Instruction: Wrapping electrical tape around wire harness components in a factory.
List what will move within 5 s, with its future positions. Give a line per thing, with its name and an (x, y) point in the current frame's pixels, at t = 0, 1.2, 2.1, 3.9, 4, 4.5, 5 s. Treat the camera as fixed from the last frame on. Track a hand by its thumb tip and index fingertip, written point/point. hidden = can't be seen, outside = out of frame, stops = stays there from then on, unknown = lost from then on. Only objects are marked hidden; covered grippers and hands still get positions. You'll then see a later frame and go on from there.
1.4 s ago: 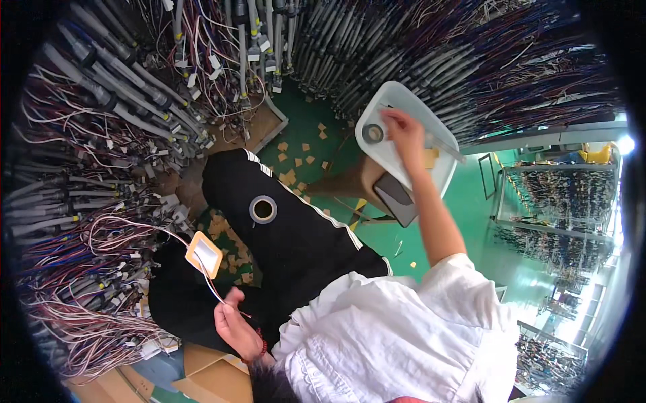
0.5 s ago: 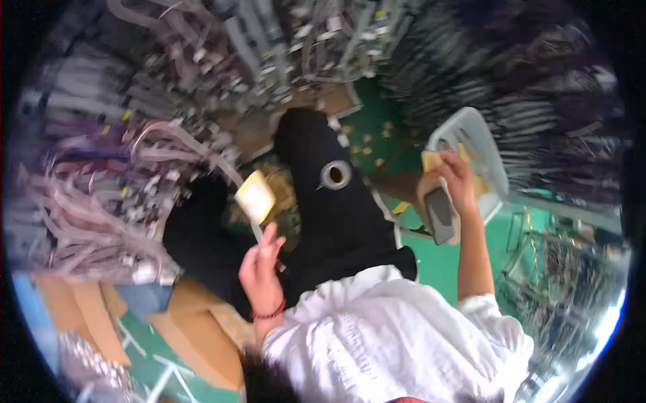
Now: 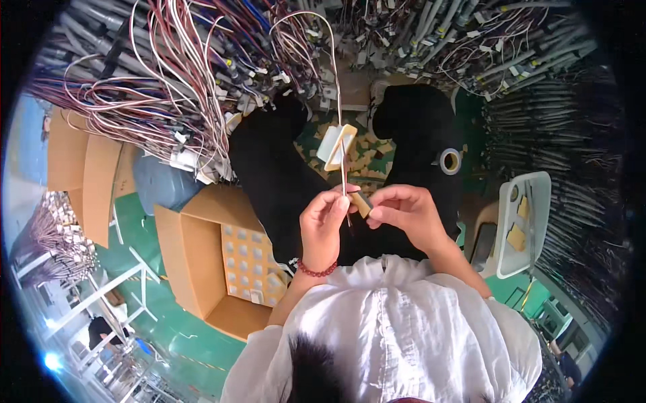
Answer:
white plastic housing with yellow rim: (337, 146) (366, 148) (342, 148) (356, 139) (354, 140) (352, 148) (363, 180)
dark adhesive foam pad: (360, 204) (373, 200) (399, 170) (362, 190) (362, 190) (366, 196) hidden
red and white wire lead: (334, 65) (346, 72) (334, 79) (343, 70) (342, 70) (341, 75) (375, 84)
left hand: (340, 199)/(348, 197) (361, 210)/(367, 209) (346, 198)/(353, 196) (365, 203)/(367, 203) (365, 202)/(366, 204) (310, 182)/(312, 167) (364, 187)/(354, 152)
right hand: (373, 214)/(368, 203) (380, 198)/(384, 198) (415, 164)/(409, 165) (373, 182)/(353, 186) (372, 182)/(353, 186) (367, 189)/(356, 195) (370, 195)/(366, 183)

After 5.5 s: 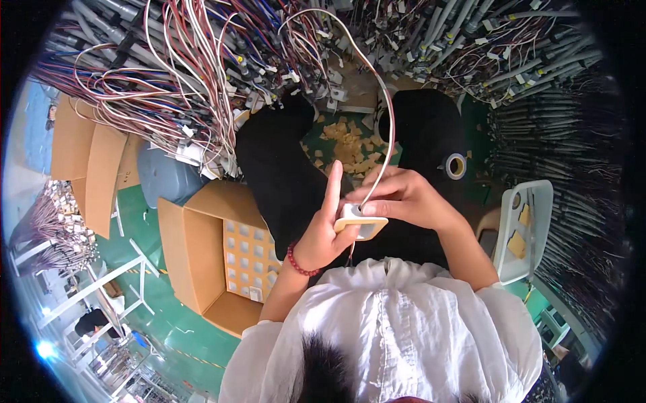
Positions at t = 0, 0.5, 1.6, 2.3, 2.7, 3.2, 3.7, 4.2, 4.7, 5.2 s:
white plastic housing with yellow rim: (360, 222) (363, 229) (372, 218) (353, 183) (359, 175) (371, 201) (373, 230) (371, 239) (364, 234) (352, 238)
gray electrical tape roll: (455, 166) (455, 166) (455, 166) (455, 166) (436, 179) (404, 216) (396, 204) (401, 220) (405, 223) (393, 222)
red and white wire lead: (389, 106) (413, 105) (404, 78) (373, 76) (374, 82) (390, 95) (411, 106) (409, 106) (423, 119) (414, 120)
left hand: (356, 224)/(331, 166) (369, 230)/(336, 173) (378, 218)/(350, 167) (322, 169)/(346, 151) (367, 193)/(372, 183) (387, 211)/(381, 206) (380, 242)/(364, 150) (373, 243)/(370, 151) (376, 237)/(379, 181) (355, 236)/(357, 221)
right hand: (368, 213)/(357, 199) (372, 209)/(367, 200) (403, 176)/(380, 179) (429, 176)/(421, 182) (424, 198)/(434, 161) (396, 240)/(396, 198) (403, 232)/(385, 195) (407, 246)/(381, 215) (412, 251)/(393, 238) (398, 250)/(377, 212)

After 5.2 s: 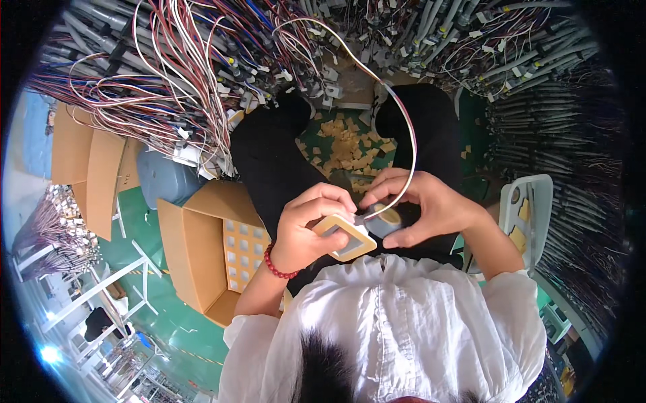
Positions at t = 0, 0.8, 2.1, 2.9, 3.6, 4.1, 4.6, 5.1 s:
white plastic housing with yellow rim: (344, 236) (363, 209) (345, 216) (335, 225) (343, 243) (342, 237) (338, 237) (347, 239)
gray electrical tape roll: (384, 220) (390, 204) (385, 218) (360, 192) (359, 200) (352, 194) (379, 213) (379, 204)
red and white wire lead: (406, 116) (407, 104) (401, 115) (402, 122) (388, 117) (376, 114) (384, 112) (375, 107)
left hand: (348, 234)/(349, 219) (353, 202)/(349, 202) (333, 207)/(325, 216) (332, 217)/(321, 210) (339, 229)/(343, 220) (338, 224)/(343, 211) (335, 226)/(344, 213) (352, 231)/(360, 217)
right hand: (391, 248)/(369, 210) (395, 181)/(379, 202) (390, 212)/(375, 219) (390, 220)/(383, 179) (392, 217)/(382, 205) (407, 163)/(373, 227) (387, 219)/(367, 213) (377, 220)/(365, 206)

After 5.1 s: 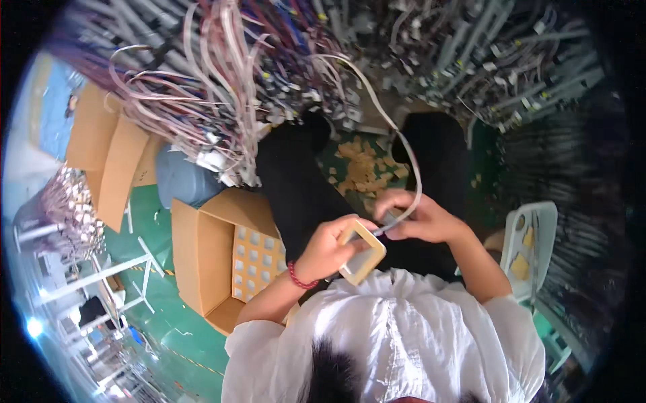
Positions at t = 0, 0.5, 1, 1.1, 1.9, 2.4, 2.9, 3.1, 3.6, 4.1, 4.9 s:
white plastic housing with yellow rim: (360, 252) (316, 180) hidden hidden hidden hidden hidden hidden hidden hidden hidden
gray electrical tape roll: (394, 221) (429, 204) (454, 191) (455, 191) (457, 196) stops
white plastic housing with yellow rim: hidden hidden hidden hidden hidden (308, 256) (308, 256) (308, 256) (308, 256) (308, 251) (308, 229)
red and white wire lead: (396, 131) (346, 88) hidden hidden hidden hidden hidden hidden hidden hidden hidden
red and white wire lead: hidden hidden hidden hidden (320, 130) (345, 152) (303, 156) (294, 147) (291, 141) (318, 141) (388, 121)
left hand: (366, 245)/(374, 232) (314, 177)/(312, 166) (269, 62)/(249, 45) (262, 71)/(246, 60) (329, 177)/(325, 168) (300, 226)/(312, 230) (307, 220)/(320, 209) (300, 226)/(316, 226) (289, 246)/(282, 242) (329, 252)/(326, 244) (312, 228)/(314, 201)
right hand: (390, 236)/(380, 222) (448, 250)/(448, 255) (443, 194)/(445, 187) (444, 195)/(445, 187) (326, 162)/(315, 157) (320, 166)/(319, 132) (303, 221)/(302, 217) (297, 212)/(301, 209) (318, 195)/(320, 199) (340, 190)/(336, 193) (357, 208)/(355, 194)

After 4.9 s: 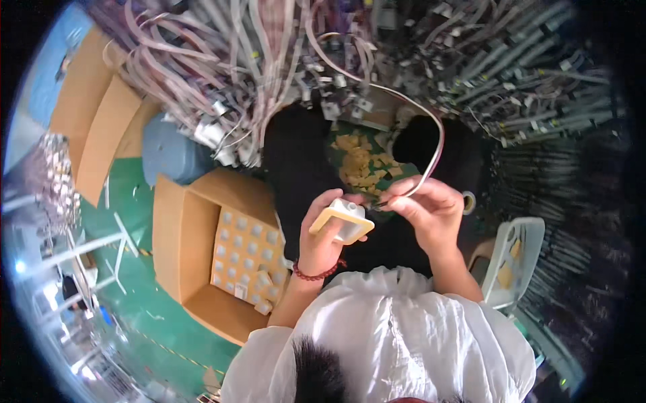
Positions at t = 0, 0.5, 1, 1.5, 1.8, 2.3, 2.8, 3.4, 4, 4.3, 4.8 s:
white plastic housing with yellow rim: (342, 221) (384, 227) (386, 223) (387, 206) (392, 208) (385, 192) (399, 150) (394, 150) (409, 149) (405, 153) (379, 153)
red and white wire lead: (438, 123) (475, 140) (426, 134) (416, 134) (423, 131) (408, 127) (359, 119) (363, 118) (374, 117) (372, 116) (345, 119)
left hand: (335, 219)/(337, 191) (370, 234)/(372, 203) (363, 221)/(373, 195) (387, 215)/(378, 202) (378, 208)/(377, 201) (374, 202)/(372, 196) (365, 208)/(366, 207) (370, 214)/(375, 217) (329, 193)/(388, 175) (351, 196)/(385, 177) (352, 225)/(369, 191)
right hand: (393, 204)/(393, 189) (411, 220)/(416, 210) (396, 208)/(392, 199) (394, 189)/(384, 190) (395, 193)/(388, 192) (380, 210)/(383, 176) (433, 165)/(429, 155) (389, 195)/(382, 195) (381, 203)/(380, 204) (377, 207)/(377, 202) (397, 182)/(395, 172)

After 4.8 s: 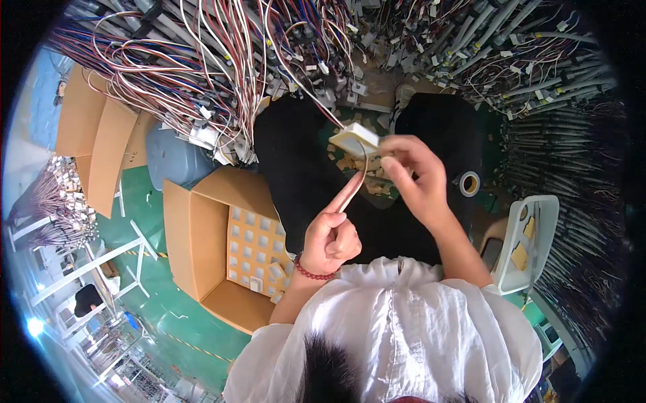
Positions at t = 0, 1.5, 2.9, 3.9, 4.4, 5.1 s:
white plastic housing with yellow rim: (356, 140) (381, 153) (363, 140) (378, 137) (370, 140) (365, 139)
red and white wire lead: (323, 108) (355, 101) (334, 89) (348, 92) (338, 94) (332, 94)
left hand: (341, 216)/(358, 178) (354, 203)/(353, 199) (354, 184)/(361, 183) (362, 183)/(369, 182) (360, 186)/(368, 183) (356, 187)/(362, 183)
right hand: (383, 168)/(380, 157) (375, 207)/(382, 202) (519, 233)/(521, 238) (510, 247)/(518, 235) (507, 246)/(511, 243) (531, 236)/(531, 235)

